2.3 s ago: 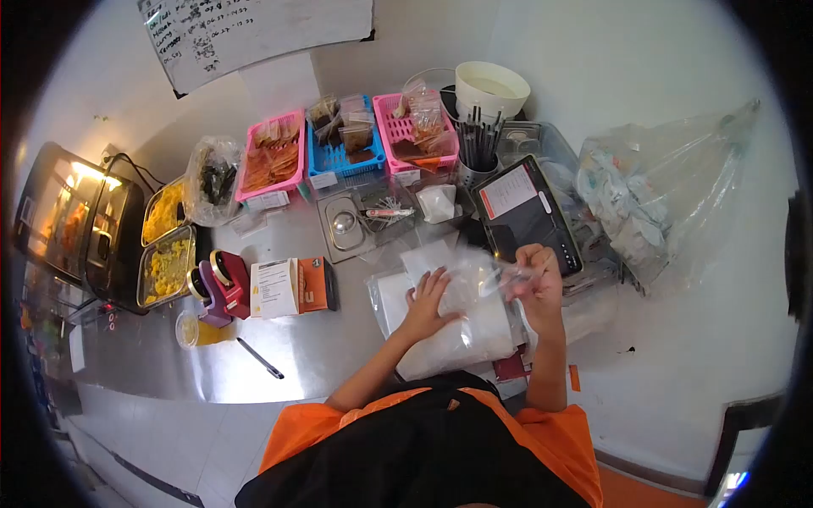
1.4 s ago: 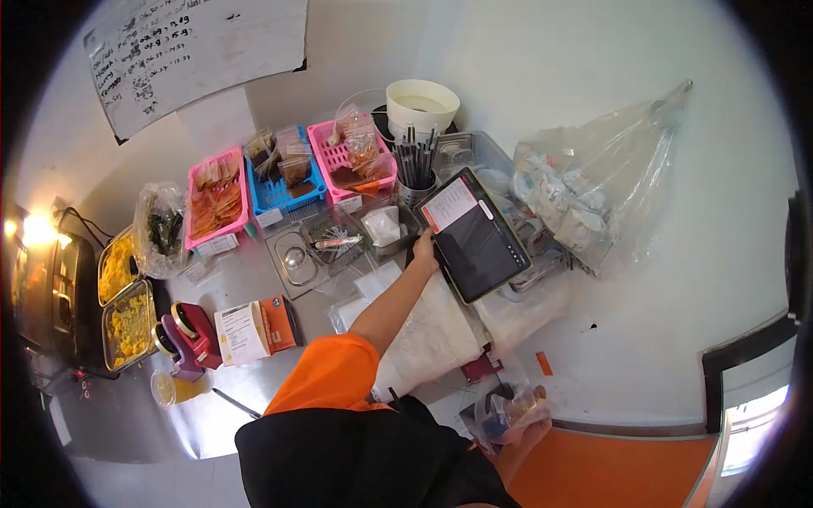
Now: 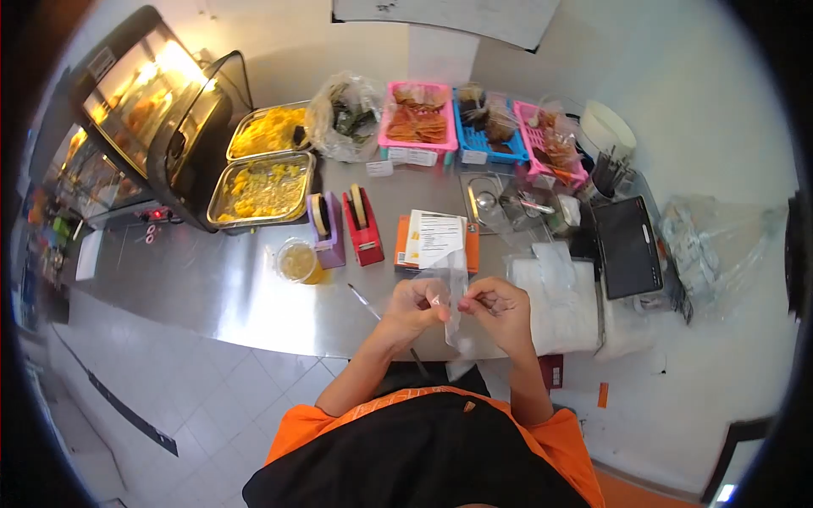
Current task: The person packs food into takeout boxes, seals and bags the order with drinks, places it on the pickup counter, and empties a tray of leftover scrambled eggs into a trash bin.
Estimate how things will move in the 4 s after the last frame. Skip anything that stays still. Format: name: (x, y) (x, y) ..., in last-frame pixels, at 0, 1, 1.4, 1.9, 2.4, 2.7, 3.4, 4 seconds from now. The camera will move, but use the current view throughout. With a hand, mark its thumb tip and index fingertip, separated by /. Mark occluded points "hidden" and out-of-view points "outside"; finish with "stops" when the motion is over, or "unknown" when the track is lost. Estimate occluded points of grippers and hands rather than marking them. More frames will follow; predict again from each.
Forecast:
small clear plastic bag: (456, 305) (453, 287) (449, 290) (434, 265) (439, 249) (432, 270) (409, 294) (432, 309)
left hand: (455, 310)/(432, 307) (433, 282)/(425, 275) (431, 290)/(438, 275) (427, 263)/(413, 277) (437, 280)/(424, 258) (419, 289)/(422, 279) (428, 295)/(423, 293) (408, 295)/(395, 290)
right hand: (465, 305)/(469, 299) (484, 275)/(492, 267) (474, 268)/(480, 264) (468, 259)/(474, 256) (438, 279)/(449, 274) (473, 263)/(482, 264) (444, 291)/(457, 288) (466, 296)/(471, 293)

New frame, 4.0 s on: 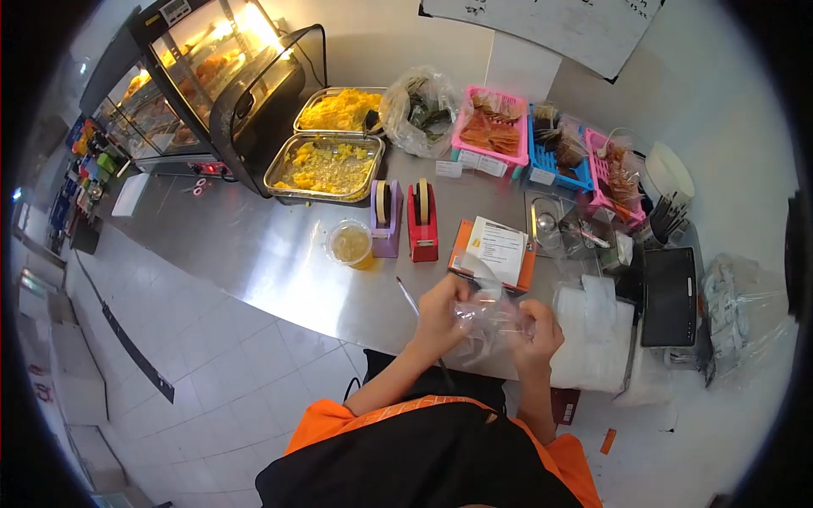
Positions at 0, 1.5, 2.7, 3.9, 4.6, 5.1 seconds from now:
small clear plastic bag: (486, 320) (477, 329) (498, 322) (507, 324) (502, 321) (497, 321)
plastic cup of yellow drink: (351, 245) (482, 326) (505, 322) stops
left hand: (465, 301)/(454, 293) (484, 353)/(485, 310) (465, 341)/(475, 327) (527, 324)/(538, 273) (511, 305)/(517, 299) (476, 316)/(484, 312)
right hand: (521, 314)/(527, 312) (514, 317)/(510, 304) (521, 309)/(522, 287) (531, 321)/(544, 302) (533, 307)/(549, 289) (550, 312)/(547, 309)

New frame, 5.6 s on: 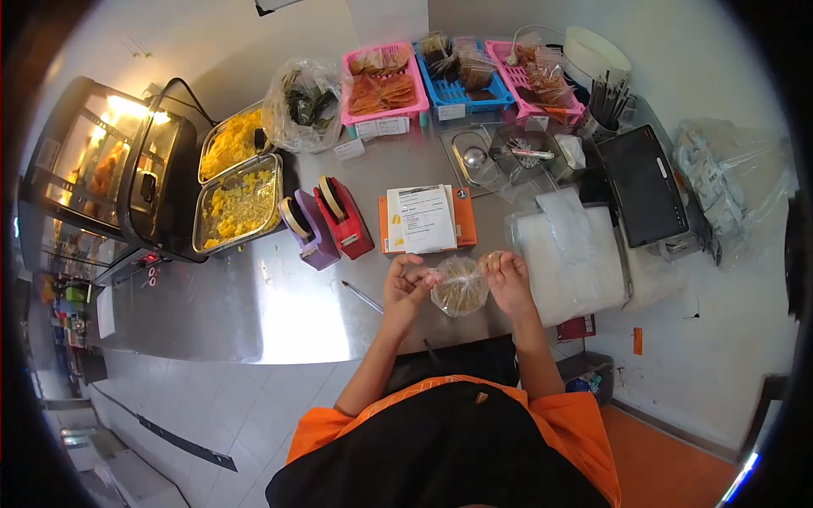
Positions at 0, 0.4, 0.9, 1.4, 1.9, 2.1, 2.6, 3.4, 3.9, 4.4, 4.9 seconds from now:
small clear plastic bag: (459, 284) (462, 292) (508, 260) (512, 201) (503, 201) stops
plastic cup of yellow drink: (459, 288) (459, 288) (514, 273) (521, 206) (503, 204) stops
large clear plastic bag: hidden hidden hidden (574, 268) (643, 294) (668, 272) (581, 263) (497, 304) (495, 299) (504, 299) (479, 294)
left hand: (434, 279)/(421, 261) (411, 291)/(408, 288) (523, 240)/(517, 228) (542, 179)/(536, 164) (593, 296)/(598, 270) (628, 310)/(623, 312) (505, 255)/(532, 244) (394, 273)/(377, 260) (446, 287)/(446, 263) (472, 335)/(470, 308) (481, 342)/(471, 302)
right hand: (504, 256)/(496, 267) (517, 255)/(508, 256) (543, 266)/(542, 253) (582, 294)/(582, 289) (669, 251)/(658, 266) (721, 236)/(702, 218) (657, 249)/(661, 228) (634, 307)/(618, 321) (548, 308)/(557, 276) (569, 314)/(531, 287) (633, 89)/(635, 91)

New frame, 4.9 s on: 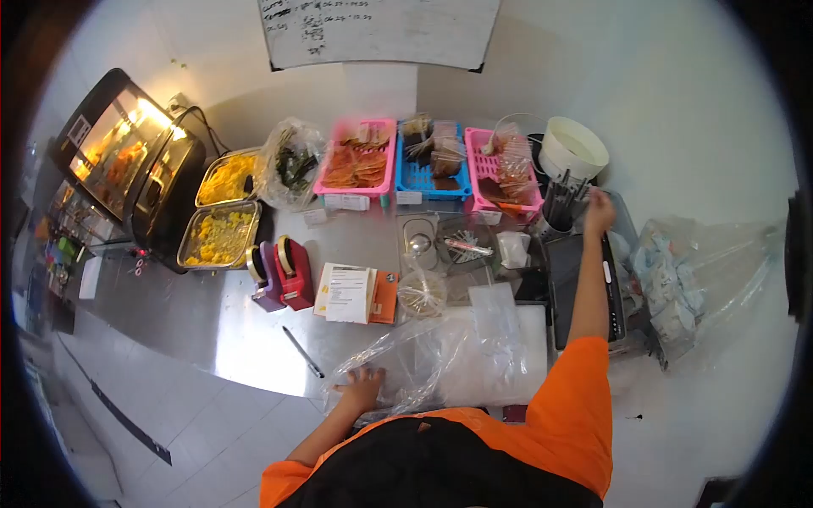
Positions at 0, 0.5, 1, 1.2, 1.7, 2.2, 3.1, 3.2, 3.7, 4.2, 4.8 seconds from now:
orange takeout box with receipt: (356, 293) (356, 293) (356, 293) (356, 293) (356, 293) (356, 293) (356, 293) (356, 293) (356, 293) (324, 306) (385, 363)
large clear plastic bag: (394, 366) (374, 374) (347, 375) (355, 375) (364, 372) (364, 358) (351, 354) (339, 355) (333, 364) (333, 364) (355, 365)
black drinking straw: (582, 193) (483, 278) (347, 373) (364, 370) (388, 371) (397, 365) (396, 366) (396, 366) (396, 366) hidden hidden
white paper napkin: hidden hidden hidden hidden hidden (511, 253) (422, 285) (394, 352) hidden hidden hidden
left hand: (382, 406)/(382, 371) (377, 405)/(379, 378) (324, 387)/(313, 375) (324, 385)/(323, 361) (368, 378)/(372, 375) (381, 376)/(380, 367) (394, 350)/(386, 333) (393, 371)/(394, 358) (320, 290)/(309, 275) (295, 313)/(270, 286) (336, 407)/(335, 389)
right hand: (591, 188)/(595, 190) (354, 386)/(342, 371) (382, 367)/(387, 369) (403, 370)/(405, 369) (415, 393)/(395, 365) (511, 232)/(511, 223) (435, 320)/(433, 317) (404, 379)/(395, 369) (370, 302)/(370, 298) (338, 319)/(355, 300) (397, 370)/(414, 350)

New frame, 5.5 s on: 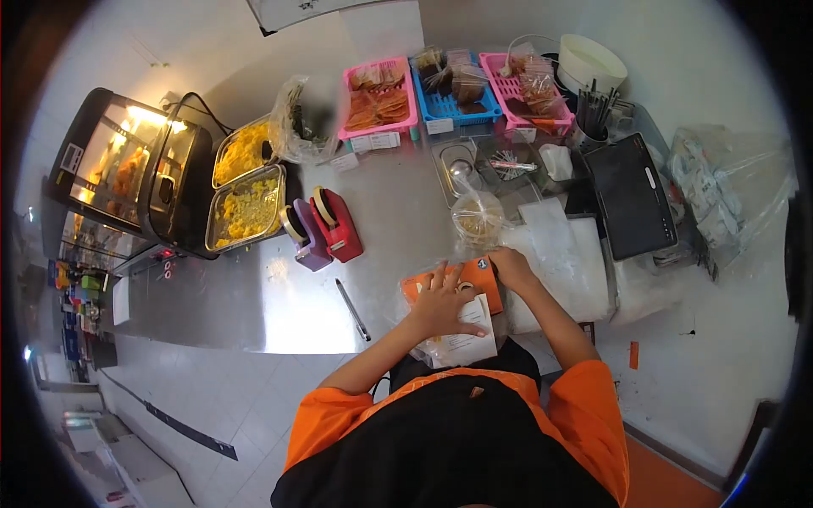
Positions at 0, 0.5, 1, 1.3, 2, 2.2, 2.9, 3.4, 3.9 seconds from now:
orange takeout box with receipt: (453, 305) (455, 315) (454, 295) (440, 298) (419, 278) (412, 274) (400, 274) (408, 257) (402, 263)
large clear plastic bag: (447, 311) (449, 317) (440, 303) (427, 311) (412, 293) (405, 287) (399, 276) (414, 270) (396, 273)
left hand: (479, 330)/(478, 284) (473, 307)/(464, 271) (477, 323)/(471, 257) (381, 382)/(387, 364) (430, 294)/(391, 257) (398, 251)/(387, 249) (381, 259)/(373, 237) (409, 268)/(404, 264) (400, 276)/(397, 263)
right hand: (494, 261)/(491, 255) (508, 296)/(496, 276) (504, 298)/(481, 231) (508, 233)/(492, 202) (339, 359)/(315, 328) (390, 375)/(368, 357) (492, 253)/(468, 261) (504, 170)/(499, 165) (500, 154)/(500, 151)

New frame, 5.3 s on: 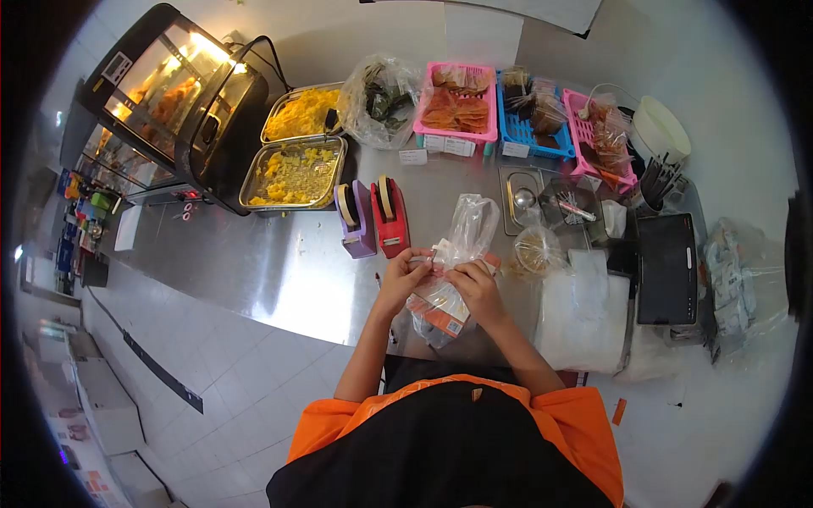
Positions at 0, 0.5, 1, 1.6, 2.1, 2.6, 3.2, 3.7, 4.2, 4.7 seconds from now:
plastic cup of yellow drink: (536, 251) (536, 251) (536, 251) (536, 251) (536, 251) (536, 251) (536, 251) (536, 255) (538, 267) (537, 269)
large clear plastic bag: (455, 269) (451, 269) (452, 268) (464, 259) (469, 259) (466, 265) (500, 288) stops
thin bag-sealing tie: (429, 262) (436, 267) (434, 266) (445, 285) (450, 280) hidden hidden hidden hidden hidden
left hand: (431, 264)/(431, 254) (436, 270)/(433, 260) (435, 269)/(428, 257) (439, 296)/(433, 285) (450, 282)/(446, 275) (439, 270)/(438, 260) (481, 263)/(489, 272) (542, 241)/(514, 211) (551, 242)/(551, 232) (545, 253)/(538, 232)
right hand: (454, 284)/(451, 273) (450, 281)/(452, 273) (450, 280)/(451, 271) (459, 284)/(466, 281) (462, 284)/(466, 279) (475, 269)/(499, 247) (507, 272)/(509, 251) (557, 275)/(557, 270) (556, 255)/(566, 236) (554, 245)/(574, 215)

